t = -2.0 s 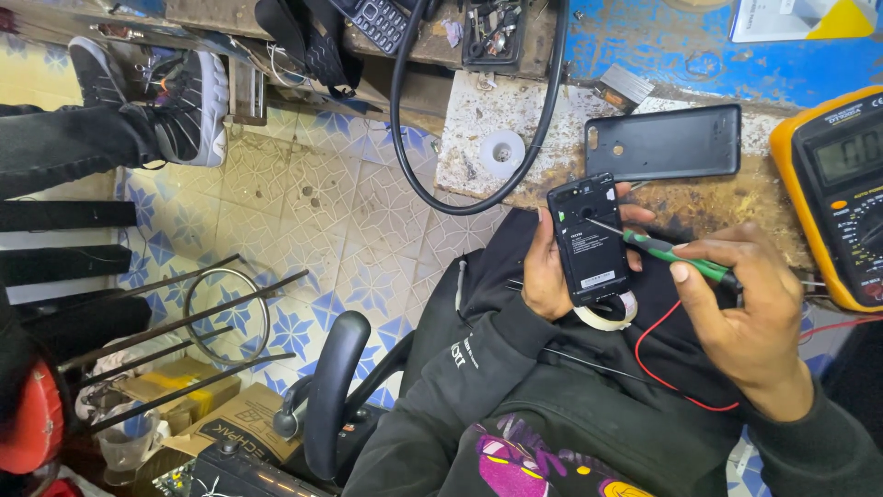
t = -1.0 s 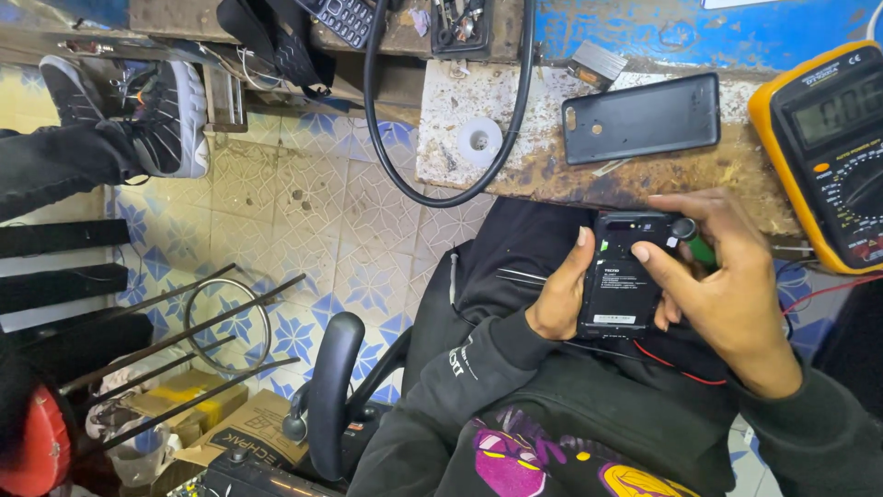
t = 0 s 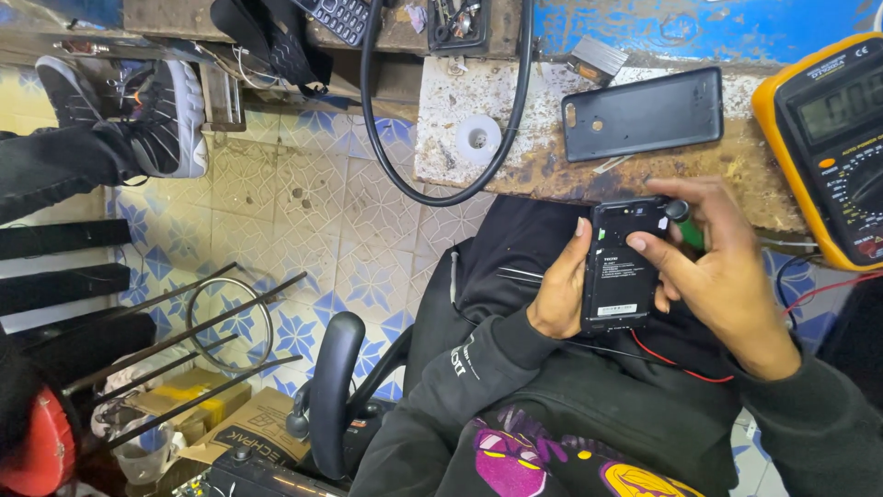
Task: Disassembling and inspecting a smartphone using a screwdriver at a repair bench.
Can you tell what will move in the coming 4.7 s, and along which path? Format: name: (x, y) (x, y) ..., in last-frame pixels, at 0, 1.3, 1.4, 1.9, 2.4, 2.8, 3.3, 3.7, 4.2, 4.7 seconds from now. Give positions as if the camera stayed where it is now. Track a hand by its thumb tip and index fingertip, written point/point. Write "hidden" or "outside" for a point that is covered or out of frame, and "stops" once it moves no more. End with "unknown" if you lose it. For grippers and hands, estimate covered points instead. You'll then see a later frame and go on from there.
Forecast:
black smartphone: (622, 266) (640, 245) (639, 247) (625, 245) (619, 255) (616, 254) (617, 253) (616, 250) (630, 246) (632, 245)
green-handled screwdriver: (688, 233) hidden hidden (708, 269) (711, 289) (707, 291) (704, 288) (683, 277) (718, 255) (713, 251)
left hand: (581, 221)/(672, 253) (592, 244)/(594, 189) (591, 245)/(593, 190) (639, 253)/(591, 178) (638, 255)/(608, 174) (639, 259)/(598, 174) (642, 257)/(594, 171) (642, 249)/(589, 174) (596, 243)/(582, 191) (599, 241)/(587, 188)
right hand: (635, 237)/(650, 190) (689, 237)/(651, 213) (689, 236)/(647, 215) (682, 239)/(630, 218) (661, 256)/(655, 255) (656, 259)/(655, 264) (655, 259)/(660, 264) (663, 249)/(662, 246) (687, 228)/(645, 220) (686, 223)/(633, 213)

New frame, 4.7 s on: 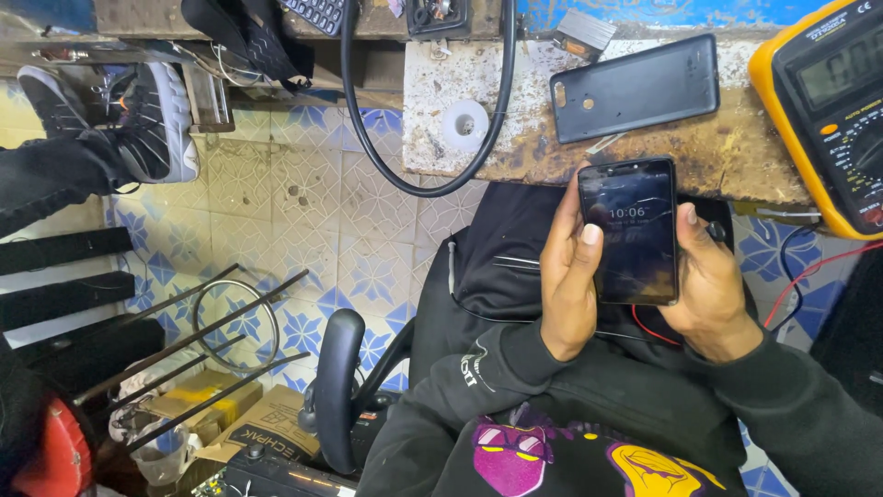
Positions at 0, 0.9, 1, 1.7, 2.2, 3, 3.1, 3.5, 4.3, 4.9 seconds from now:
black smartphone: (629, 232) (633, 234) (631, 234) (631, 237) (648, 221) (636, 225) (633, 222) (618, 216) (582, 240) (564, 224)
green-handled screwdriver: (713, 233) hidden hidden (715, 237) (723, 229) (698, 243) (696, 244) (701, 258) (691, 290) (714, 135)
left hand: (594, 230)/(581, 175) (592, 234)/(584, 172) (587, 232)/(582, 172) (582, 236)/(582, 173) (651, 264)/(595, 167) (586, 225)/(609, 181) (587, 228)/(596, 184) (570, 216)/(582, 177) (569, 228)/(591, 161) (505, 203)/(586, 152)
right hand: (684, 207)/(629, 197) (688, 206)/(633, 195) (686, 209)/(631, 195) (688, 212)/(635, 197) (709, 194)/(664, 185) (695, 198)/(660, 199) (696, 196)/(676, 215) (663, 225)/(653, 202) (651, 277)/(634, 236) (722, 130)/(750, 130)

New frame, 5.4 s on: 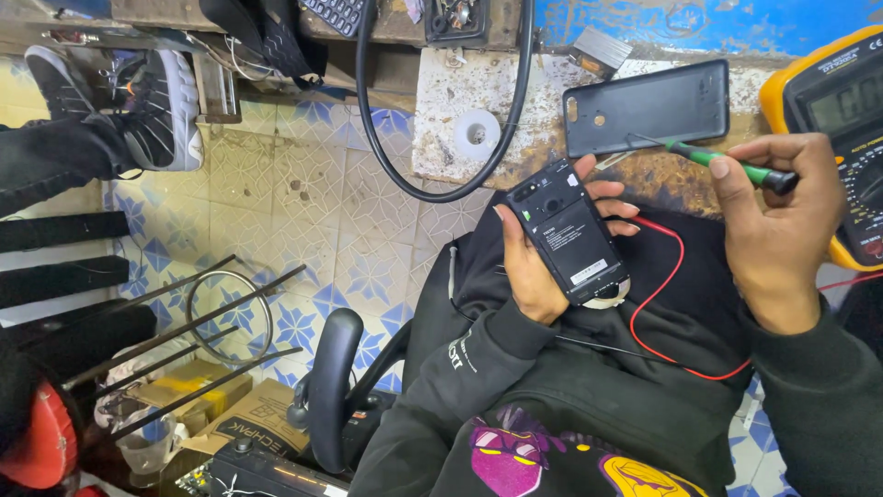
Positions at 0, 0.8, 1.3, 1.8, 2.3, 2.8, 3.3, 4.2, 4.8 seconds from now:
green-handled screwdriver: (715, 160) (715, 247) (738, 238) (749, 242) (760, 246) (762, 261) (732, 296) (720, 295) (698, 291)
left hand: (497, 210)/(591, 161) (510, 211)/(608, 165) (514, 211)/(615, 168) (514, 210)/(613, 168) (513, 209)/(613, 169) (512, 205)/(607, 166) (500, 201)/(591, 159) (502, 202)/(594, 161) (543, 218)/(608, 168)
right hand: (721, 153)/(746, 158) (726, 259)/(749, 247) (766, 265)/(773, 249) (779, 269)/(782, 246) (796, 254)/(786, 258) (817, 295)/(806, 272) (762, 321)/(757, 302) (745, 310)/(741, 299) (711, 306)/(725, 289)

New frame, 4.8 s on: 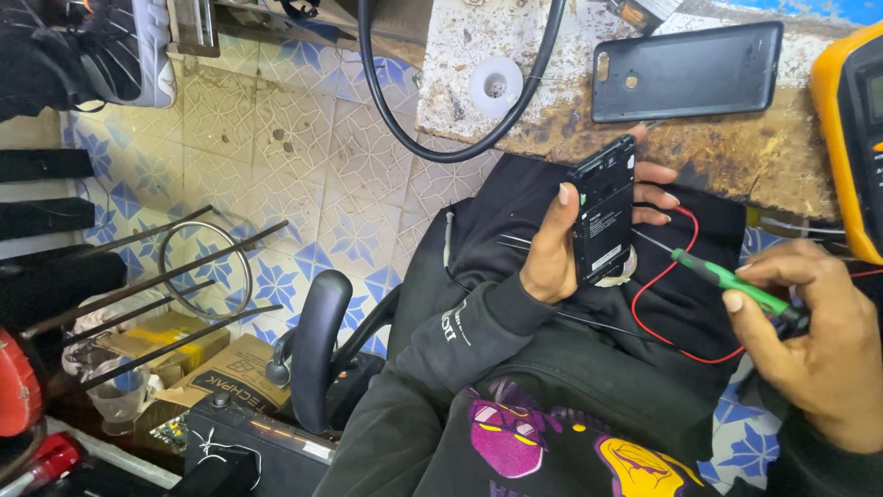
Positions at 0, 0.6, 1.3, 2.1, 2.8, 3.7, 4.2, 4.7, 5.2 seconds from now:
black smartphone: (602, 211) (597, 209) (601, 209) (599, 210) (602, 209) (601, 209) (602, 208) (563, 203) (564, 200)
green-handled screwdriver: (720, 276) (717, 260) (726, 255) (723, 258) (726, 261) (730, 257) (732, 259) (672, 183) (638, 125)
left hand: (568, 187)/(641, 136) (565, 174)/(631, 135) (565, 175)/(633, 135) (562, 173)/(634, 139) (560, 172)/(636, 137) (561, 174)/(636, 139) (555, 169)/(636, 136) (491, 181)/(565, 118) (498, 170)/(570, 118)
right hand: (733, 293)/(750, 276) (729, 276)/(731, 263) (722, 269)/(742, 257) (707, 262)/(759, 284) (709, 267)/(754, 280) (710, 258)/(752, 270) (715, 264)/(748, 270) (680, 199)/(681, 180) (718, 120)/(715, 97)

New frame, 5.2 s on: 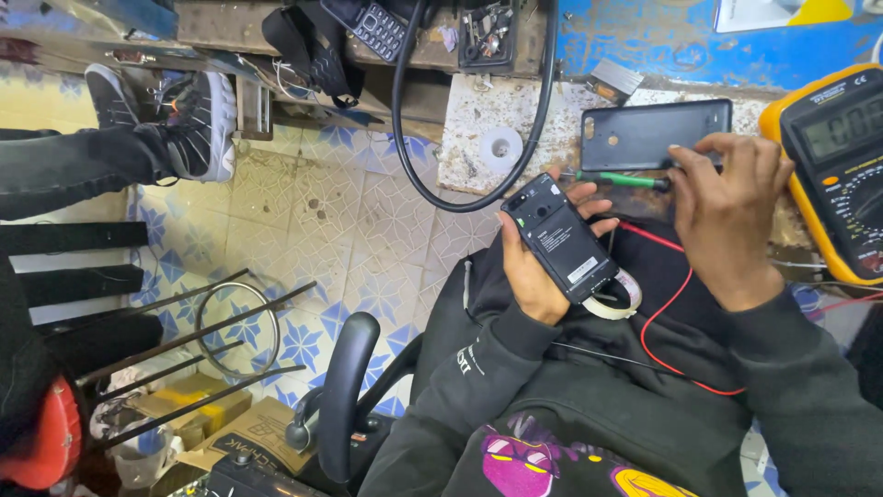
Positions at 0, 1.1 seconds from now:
black phone back cover: (655, 135) (578, 248)
right hand: (680, 168)/(674, 150) (620, 239)/(630, 242)

